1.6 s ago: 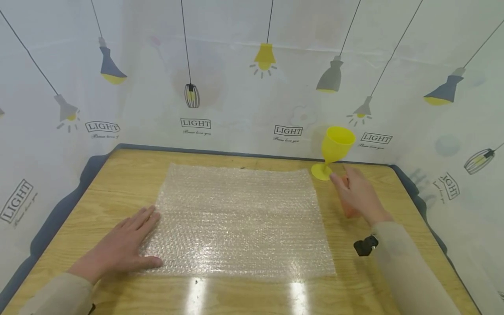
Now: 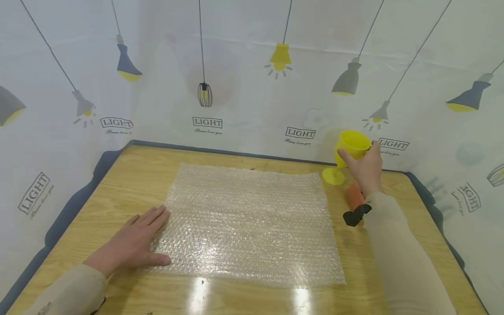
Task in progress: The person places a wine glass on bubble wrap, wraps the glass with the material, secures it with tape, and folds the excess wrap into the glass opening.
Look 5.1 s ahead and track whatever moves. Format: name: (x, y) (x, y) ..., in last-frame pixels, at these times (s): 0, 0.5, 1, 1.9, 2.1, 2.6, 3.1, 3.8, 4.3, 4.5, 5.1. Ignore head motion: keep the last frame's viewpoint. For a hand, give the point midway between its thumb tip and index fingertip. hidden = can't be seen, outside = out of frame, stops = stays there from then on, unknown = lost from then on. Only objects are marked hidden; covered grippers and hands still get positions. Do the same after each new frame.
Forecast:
yellow plastic wine glass: (346, 156) (345, 157) (345, 153) (330, 159) (328, 162) (325, 166) (322, 169) (314, 173) (306, 175) (303, 177) (297, 180)
right hand: (351, 144) (351, 144) (351, 140) (333, 147) (331, 150) (329, 155) (325, 158) (317, 161) (309, 164) (306, 166) (301, 169)

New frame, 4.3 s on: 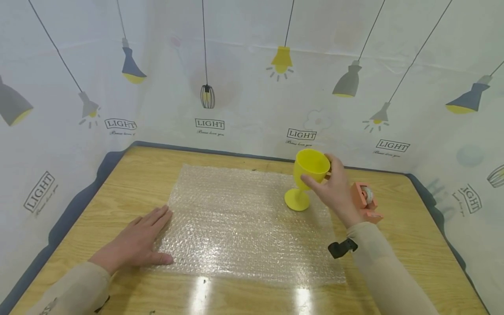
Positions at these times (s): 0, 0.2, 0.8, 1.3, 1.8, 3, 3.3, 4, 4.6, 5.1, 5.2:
yellow plastic wine glass: (307, 176) (304, 178) (299, 180) (294, 184) (288, 186) (272, 192) (268, 194) (261, 194) (252, 197) (242, 199) (239, 200)
clear bubble wrap sheet: (250, 220) (250, 220) (250, 220) hidden hidden (263, 216) stops
right hand: (310, 165) (307, 166) (302, 169) (296, 173) (290, 175) (275, 181) (270, 183) (263, 183) (254, 185) (244, 188) (242, 188)

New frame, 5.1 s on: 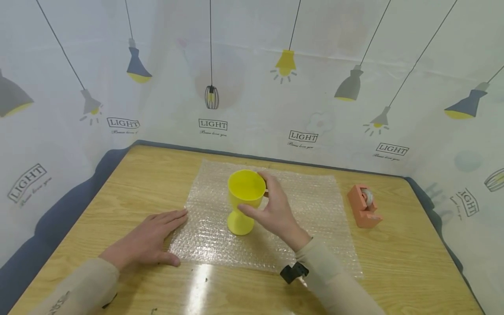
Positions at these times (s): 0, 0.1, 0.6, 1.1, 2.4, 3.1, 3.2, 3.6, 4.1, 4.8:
yellow plastic wine glass: (245, 199) (243, 199) (232, 203) (223, 207) (206, 213) (202, 213) (202, 213) (199, 214) (200, 220) (196, 220)
right hand: (247, 188) (245, 188) (235, 192) (226, 195) (212, 188) (210, 186) (209, 187) (203, 188) (203, 194) (197, 194)

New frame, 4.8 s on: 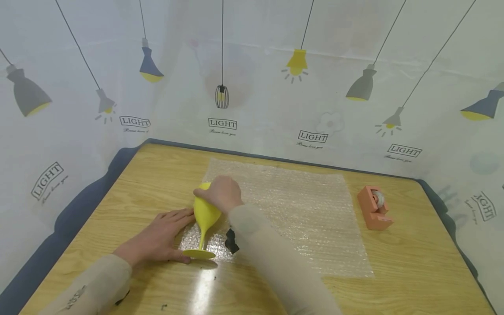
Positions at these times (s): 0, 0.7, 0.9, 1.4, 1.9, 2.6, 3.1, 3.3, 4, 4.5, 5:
yellow plastic wine glass: (206, 219) (205, 220) (206, 220) (208, 219) (211, 219) (219, 219) (223, 220) (225, 220) (232, 221) (234, 221) (239, 221)
left hand: (199, 232) (192, 217) (192, 209) (196, 204) (201, 204) (208, 201) (214, 200) (216, 199) (225, 201) (229, 196) (239, 195)
right hand: (207, 193) (207, 194) (208, 193) (210, 194) (214, 195) (228, 196) (233, 194) (237, 194) (246, 199) (251, 200) (258, 202)

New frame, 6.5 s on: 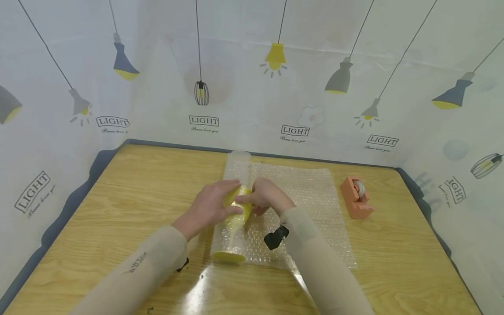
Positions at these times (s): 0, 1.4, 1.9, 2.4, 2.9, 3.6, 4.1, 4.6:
yellow plastic wine glass: (235, 220) (243, 220) (247, 220) (250, 221) (254, 222) (259, 222) (260, 222) (263, 222)
clear bubble wrap sheet: (268, 213) (269, 213) (271, 213) (273, 213) (275, 213) (276, 213) stops
left hand: (243, 195) (244, 195) (251, 196) (258, 197) (265, 199) (273, 200) (264, 196) (259, 198)
right hand: (245, 200) (258, 196) (261, 199) (267, 203) (265, 205) (265, 202) (266, 202) (271, 205)

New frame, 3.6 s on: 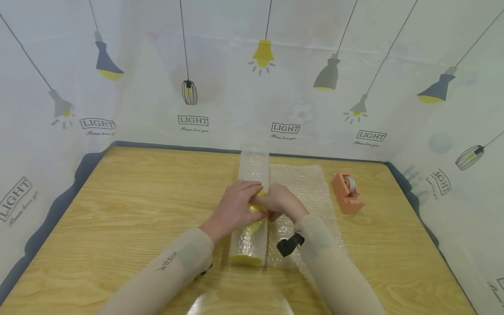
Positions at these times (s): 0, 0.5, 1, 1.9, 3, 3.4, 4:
yellow plastic wine glass: (251, 221) (252, 221) (255, 221) (261, 222) (267, 223) (265, 223) (256, 228)
left hand: (265, 199) (255, 195) (251, 197) (264, 198) (273, 200) (272, 201) (265, 203)
right hand: (257, 201) (258, 201) (263, 204) (275, 204) (278, 207) (276, 209) (268, 211)

